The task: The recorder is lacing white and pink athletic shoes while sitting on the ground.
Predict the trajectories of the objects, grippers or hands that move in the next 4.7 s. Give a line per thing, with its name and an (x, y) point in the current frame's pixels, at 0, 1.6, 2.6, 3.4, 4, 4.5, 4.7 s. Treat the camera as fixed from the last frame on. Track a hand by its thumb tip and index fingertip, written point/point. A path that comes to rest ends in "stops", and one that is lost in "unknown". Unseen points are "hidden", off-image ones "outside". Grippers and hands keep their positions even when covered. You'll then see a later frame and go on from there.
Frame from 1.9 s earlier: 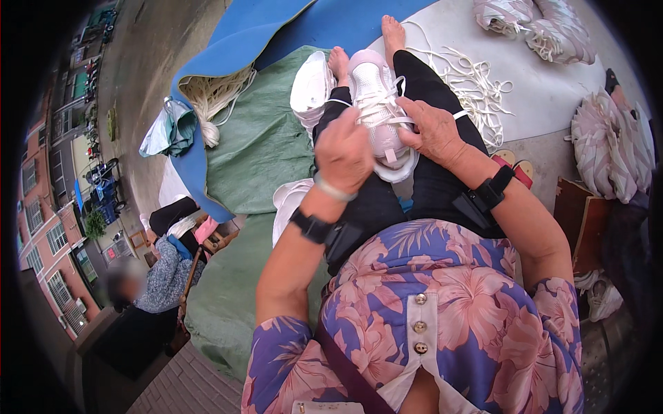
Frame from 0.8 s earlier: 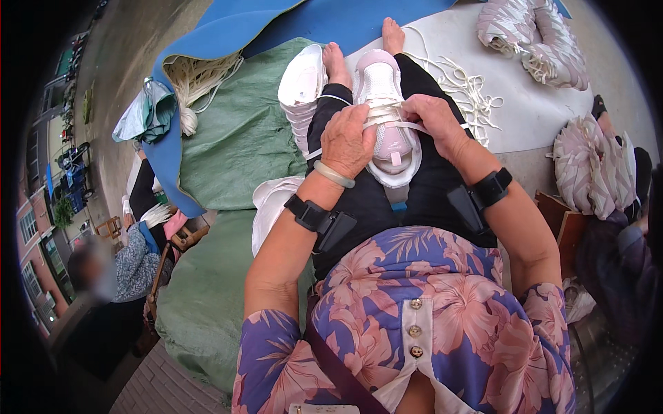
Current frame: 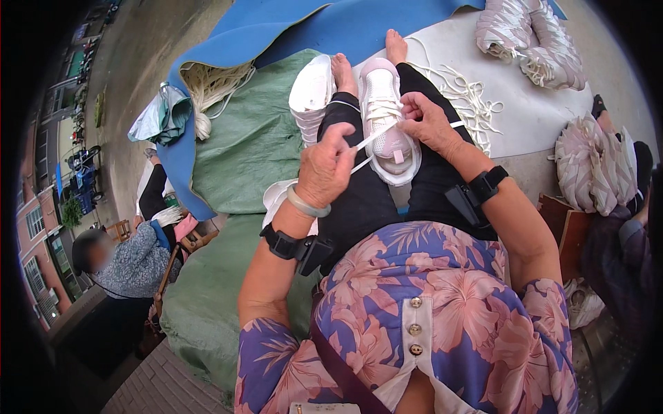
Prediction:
white and pink sneaker: (387, 120) (383, 121) (385, 119) (380, 123) (372, 126) stops
left hand: (350, 149)/(350, 129) (369, 137)/(371, 118) (375, 136)/(377, 127) (366, 141)/(370, 134) (356, 147)/(360, 141) (362, 146)/(363, 138) (385, 139)/(386, 133)
right hand: (399, 124)/(399, 106) (600, 43)/(590, 30) (409, 130)/(407, 126) (403, 125)/(401, 119) (410, 127)/(407, 126) (401, 125)/(400, 124) (415, 112)/(414, 114)

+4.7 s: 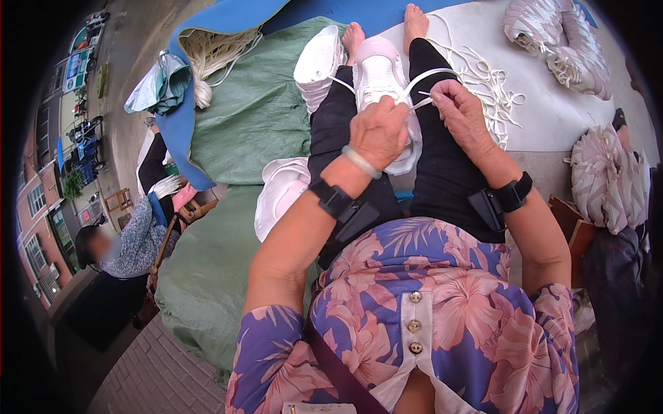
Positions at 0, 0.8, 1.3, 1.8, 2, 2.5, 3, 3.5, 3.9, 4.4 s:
white and pink sneaker: (385, 101) (386, 108) (385, 108) (385, 106) (385, 106) (388, 113) (384, 103) (392, 119) (398, 107) (396, 115)
white shoelace: (396, 96) (397, 86) (391, 83) (389, 82) (389, 81) (405, 92) (388, 95) (393, 112) (399, 98) (398, 104)
left hand: (399, 122)/(401, 115) (398, 58)/(404, 63) (371, 22)/(379, 30) (371, 18)/(378, 23) (369, 18)/(378, 23) (386, 69)/(397, 54) (375, 119)/(371, 111) (385, 133)/(381, 128) stops
right hand: (435, 95)/(434, 97) (411, 104)/(410, 104) (409, 105)/(404, 99) (407, 104)/(404, 101) (404, 104)/(402, 101) (401, 112)/(401, 108) (403, 107)/(401, 102) (409, 124)/(405, 116) (412, 119)/(403, 107) (409, 118)/(406, 113)

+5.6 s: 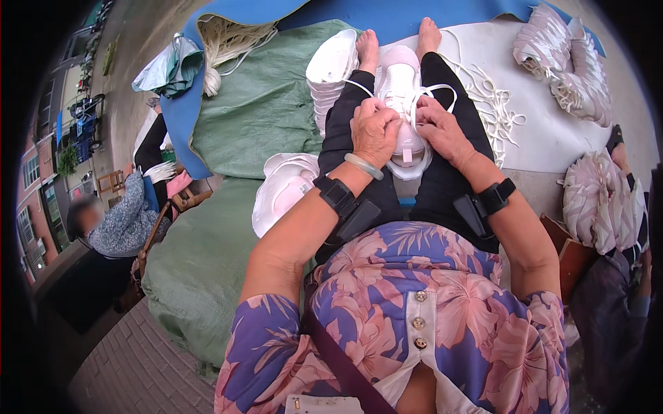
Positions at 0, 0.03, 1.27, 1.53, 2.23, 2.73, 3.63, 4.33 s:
left hand: (398, 124)/(395, 120) (397, 123)/(393, 120) (369, 131)/(373, 126) (331, 129)/(332, 128) (244, 150)/(241, 149) (285, 137)/(284, 152) (367, 105)/(372, 114) (376, 118)/(374, 124)
right hand: (418, 128)/(418, 121) (417, 130)/(416, 122) (439, 134)/(431, 120) (447, 145)/(444, 134) (550, 160)/(545, 147) (500, 139)/(499, 146) (431, 115)/(430, 116) (429, 124)/(427, 118)

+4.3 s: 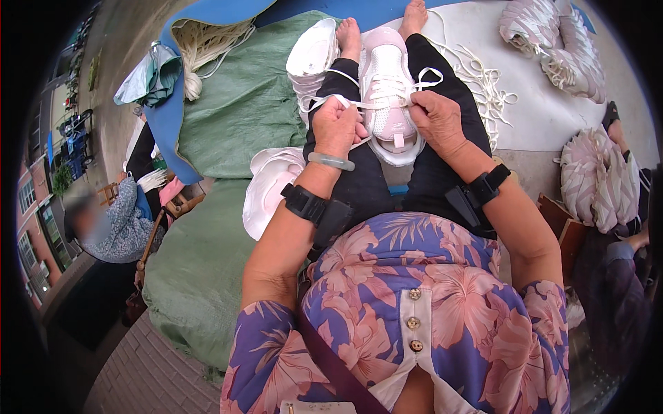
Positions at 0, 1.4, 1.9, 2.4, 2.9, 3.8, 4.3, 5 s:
left hand: (358, 107)/(357, 113) (370, 99)/(367, 97) (373, 101)/(367, 96) (372, 101)/(362, 94) (377, 123)/(361, 106) (374, 114)/(370, 103) (371, 117)/(362, 106) (357, 97)/(360, 108)
right hand: (414, 109)/(412, 103) (394, 126)/(389, 115) (398, 119)/(391, 102) (396, 120)/(388, 101) (388, 115)/(382, 106) (411, 126)/(410, 124) (496, 168)/(497, 163) (443, 144)/(440, 140)

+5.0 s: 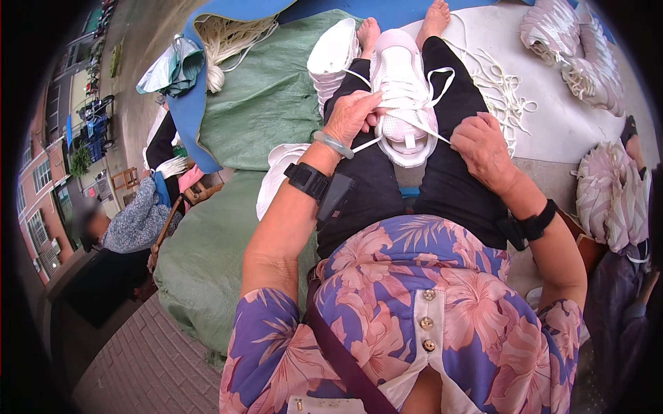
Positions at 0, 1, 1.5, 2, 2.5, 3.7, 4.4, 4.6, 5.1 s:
white shoelace: (403, 106) (406, 105) (405, 91) (407, 90) (404, 103) (411, 111) (416, 111) (411, 111) (427, 118)
left hand: (381, 96)/(384, 108) (389, 110)/(392, 104) (416, 115)/(416, 111) (423, 112)/(419, 108) (342, 141)/(332, 145) (334, 175)/(335, 177) (414, 232)/(423, 230) (447, 258)/(449, 253) (375, 261)/(389, 225)
right hand: (464, 148)/(462, 144) (461, 146)/(465, 131) (430, 126)/(435, 97) (433, 120)/(433, 108) (433, 124)/(429, 104) (439, 130)/(448, 109) (418, 134)/(412, 126) (425, 161)/(429, 156) (465, 107)/(463, 112)

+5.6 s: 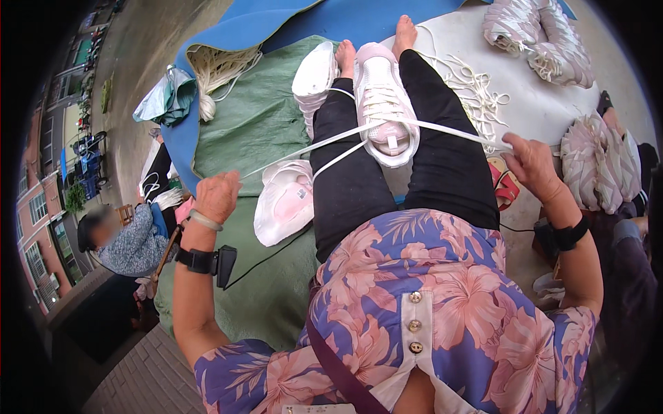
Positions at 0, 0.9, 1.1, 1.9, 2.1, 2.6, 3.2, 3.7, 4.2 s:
white shoelace: (385, 114) (385, 109) (386, 110) (388, 110) (387, 111) (388, 108) (390, 102) stops
left hand: (237, 185)/(232, 179) (295, 138)/(293, 144) (346, 135)/(346, 139) (354, 121)/(355, 125) (354, 120)/(357, 123) (360, 124)/(362, 126) (360, 108)/(363, 113) (364, 116)/(363, 114) (382, 131)/(362, 112)
right hand: (509, 155)/(508, 140) (493, 106)/(490, 111) (434, 121)/(434, 124) (421, 113)/(419, 115) (418, 116)/(417, 118) (413, 123)/(423, 127) (418, 120)/(435, 127) (418, 119)/(434, 126) (416, 124)/(430, 134)

